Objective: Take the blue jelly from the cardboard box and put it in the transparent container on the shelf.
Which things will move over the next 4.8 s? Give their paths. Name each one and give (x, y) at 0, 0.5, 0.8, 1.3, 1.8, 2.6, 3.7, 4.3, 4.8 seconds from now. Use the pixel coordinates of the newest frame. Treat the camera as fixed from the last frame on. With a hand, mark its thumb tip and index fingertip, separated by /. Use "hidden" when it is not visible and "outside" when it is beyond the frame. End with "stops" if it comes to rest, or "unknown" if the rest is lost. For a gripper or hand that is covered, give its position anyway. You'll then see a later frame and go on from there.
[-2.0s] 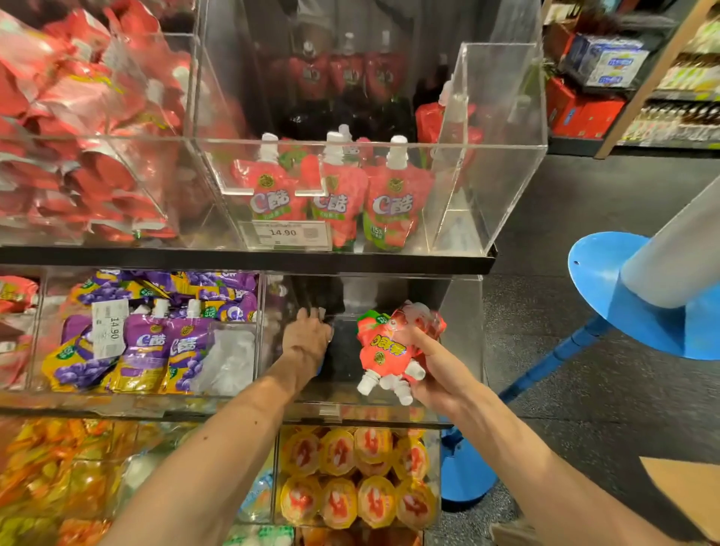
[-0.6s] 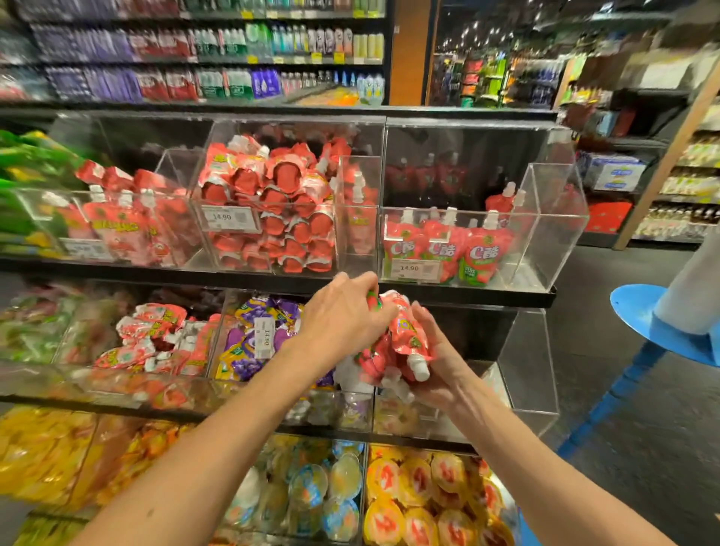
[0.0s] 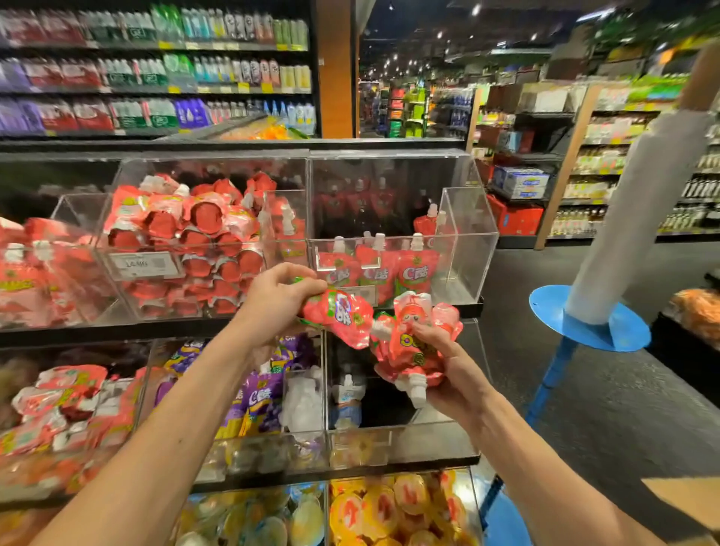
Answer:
bunch of pink jelly pouches: (414, 341) (407, 275) (438, 185) (438, 196) (427, 205) (359, 211) (311, 156) (316, 156) (314, 172)
red and green jelly pouch: (340, 314) (349, 249) (362, 173) (348, 227) (337, 237) hidden hidden hidden hidden
red and green jelly pouch: hidden hidden hidden hidden hidden hidden (362, 171) (368, 186) (366, 233)
left hand: (325, 284)/(319, 281) (366, 298)/(356, 253) (362, 179)/(364, 164) (344, 213)/(339, 218) (337, 229)/(350, 217) (357, 240)/(376, 159) (320, 165)/(321, 171) (326, 165)/(326, 169) (324, 180)/(305, 186)
right hand: (405, 328)/(386, 330) (389, 262)/(372, 266) (431, 163)/(416, 167) (422, 183)/(412, 192) (417, 186)/(400, 198) (376, 125)/(334, 197) (383, 169)/(347, 184) (365, 188)/(375, 210) (370, 229)/(380, 233)

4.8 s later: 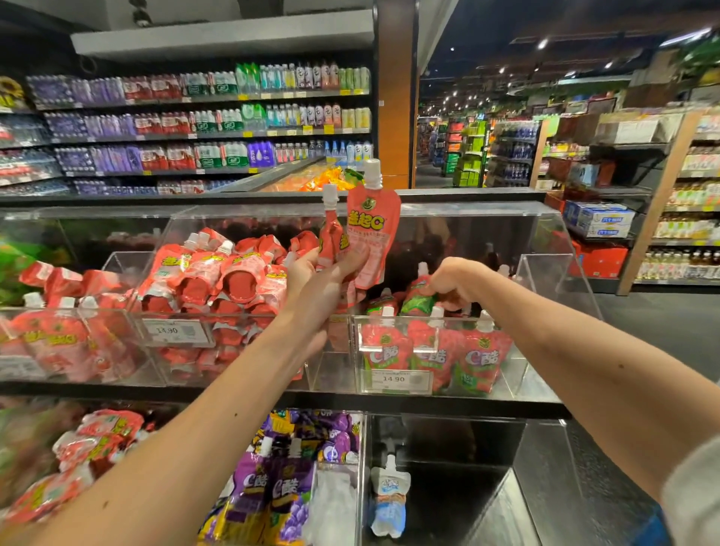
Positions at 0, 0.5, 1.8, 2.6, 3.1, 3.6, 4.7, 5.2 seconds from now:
bunch of pink jelly pouches: (362, 236) (348, 244) outside outside outside outside (31, 272) hidden
left hand: (373, 249)/(351, 249) (362, 244)/(333, 254) outside outside outside outside (3, 261)/(31, 242) outside
right hand: (425, 292)/(437, 297) (418, 278)/(433, 274) outside (52, 234)/(83, 242) (107, 270)/(120, 264) outside (25, 268)/(53, 264) outside

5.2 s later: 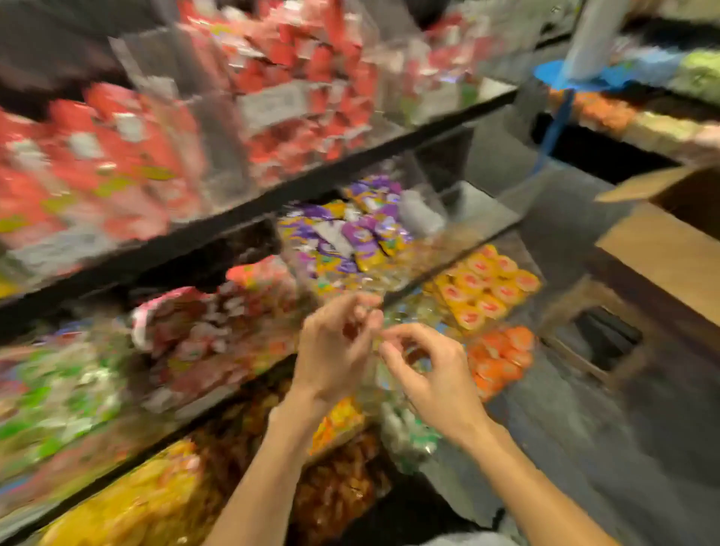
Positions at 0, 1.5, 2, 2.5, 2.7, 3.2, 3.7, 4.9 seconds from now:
bunch of pink jelly pouches: hidden hidden hidden hidden hidden hidden outside (595, 216)
red and green jelly pouch: hidden hidden hidden hidden hidden outside outside (603, 168)
red and green jelly pouch: hidden hidden hidden hidden hidden hidden outside (620, 208)
left hand: (377, 313)/(380, 307) outside outside (711, 310)/(716, 303) outside/(709, 302) outside/(709, 281) outside (635, 206)/(620, 207)
right hand: (384, 344)/(380, 343) outside outside outside outside outside outside (606, 166)/(602, 180)

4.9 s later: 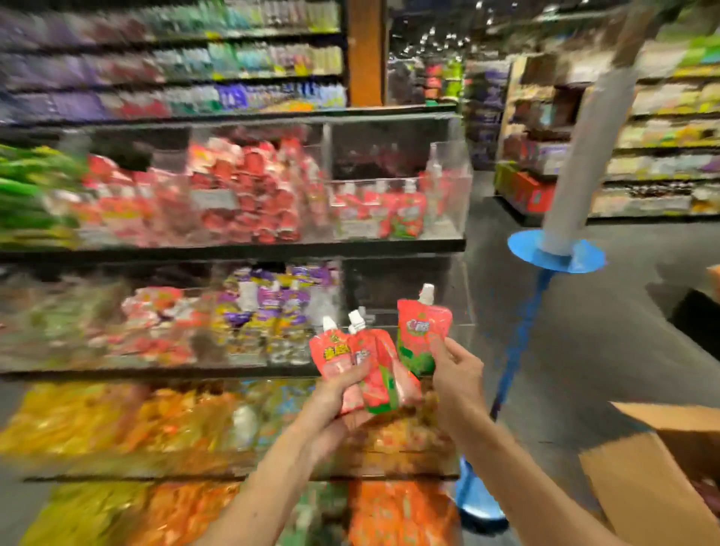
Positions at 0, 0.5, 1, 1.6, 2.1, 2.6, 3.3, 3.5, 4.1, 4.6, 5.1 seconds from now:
bunch of pink jelly pouches: (333, 358) (230, 297) (297, 190) (321, 120) (326, 121) (340, 132) (349, 128) (352, 137) (344, 145) (346, 147) (304, 144)
red and green jelly pouch: (422, 333) (311, 285) (363, 181) (399, 167) (405, 174) (407, 193) hidden hidden hidden hidden hidden
red and green jelly pouch: (372, 367) (262, 304) (331, 199) (353, 129) (355, 129) (368, 141) (382, 138) (402, 121) (406, 168) hidden hidden
left hand: (378, 371)/(386, 369) (261, 299)/(282, 299) (334, 194)/(345, 196) (356, 124)/(357, 132) (359, 121)/(359, 130) (373, 135)/(371, 145) (374, 119)/(380, 133) (364, 123)/(359, 137) (354, 129)/(344, 142) (356, 135)/(355, 147) (274, 107)/(320, 137)
right hand: (427, 334)/(416, 344) (312, 294)/(310, 292) (361, 198)/(357, 186) (405, 149)/(409, 151) (406, 164)/(410, 171) (402, 174)/(408, 181) (372, 148)/(379, 136) (395, 129)/(400, 115) (411, 161)/(412, 154) (399, 159)/(394, 162) (331, 148)/(329, 143)

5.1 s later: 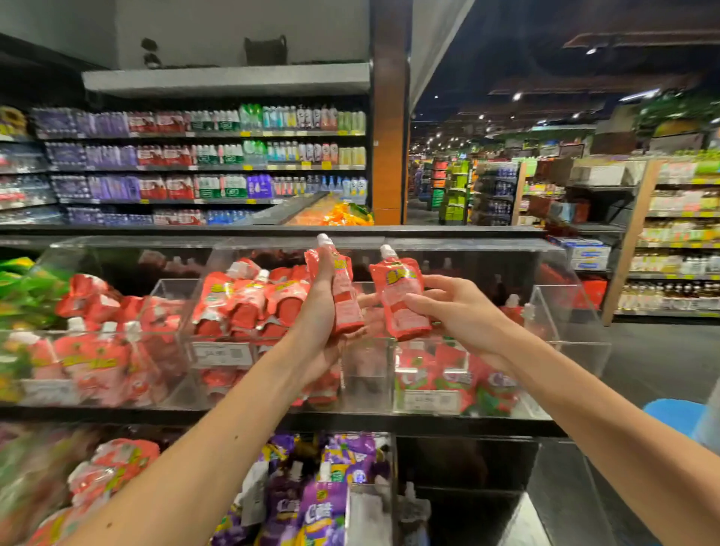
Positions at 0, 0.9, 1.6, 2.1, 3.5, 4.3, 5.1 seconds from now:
bunch of pink jelly pouches: (366, 293) (136, 357) outside (42, 265) (120, 297) hidden hidden
left hand: (329, 245)/(389, 283) (121, 340)/(161, 361) outside (27, 264)/(46, 246) (110, 280)/(125, 271) outside unknown
right hand: (404, 300)/(398, 288) (155, 358)/(147, 362) outside (35, 294)/(64, 268) (122, 293)/(132, 294) outside unknown

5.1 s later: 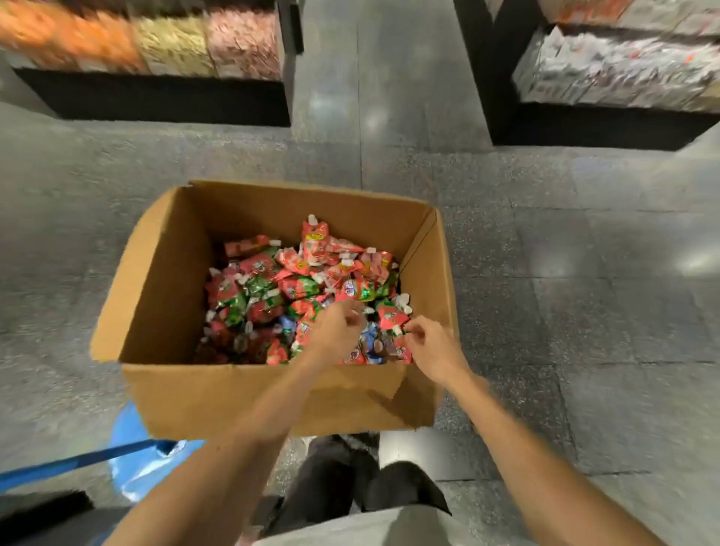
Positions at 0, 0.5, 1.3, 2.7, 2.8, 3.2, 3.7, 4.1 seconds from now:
blue and white jelly pouch: hidden hidden hidden (300, 278) (286, 251) (169, 164) hidden hidden
red and green jelly pouch: hidden hidden (338, 352) (311, 307) (304, 283) (232, 191) hidden hidden
red and green jelly pouch: (390, 315) (390, 315) (381, 315) (368, 301) (359, 282) (290, 173) outside hidden
left hand: (361, 318)/(362, 312) (378, 339)/(365, 327) (372, 354)/(362, 341) (311, 314)/(306, 300) (308, 285)/(300, 272) (231, 194)/(213, 184) unknown
right hand: (407, 332)/(402, 328) (396, 333)/(401, 315) (374, 323)/(400, 315) (371, 316)/(380, 298) (363, 295)/(373, 277) (309, 194)/(302, 186) (14, 472)/outside unknown

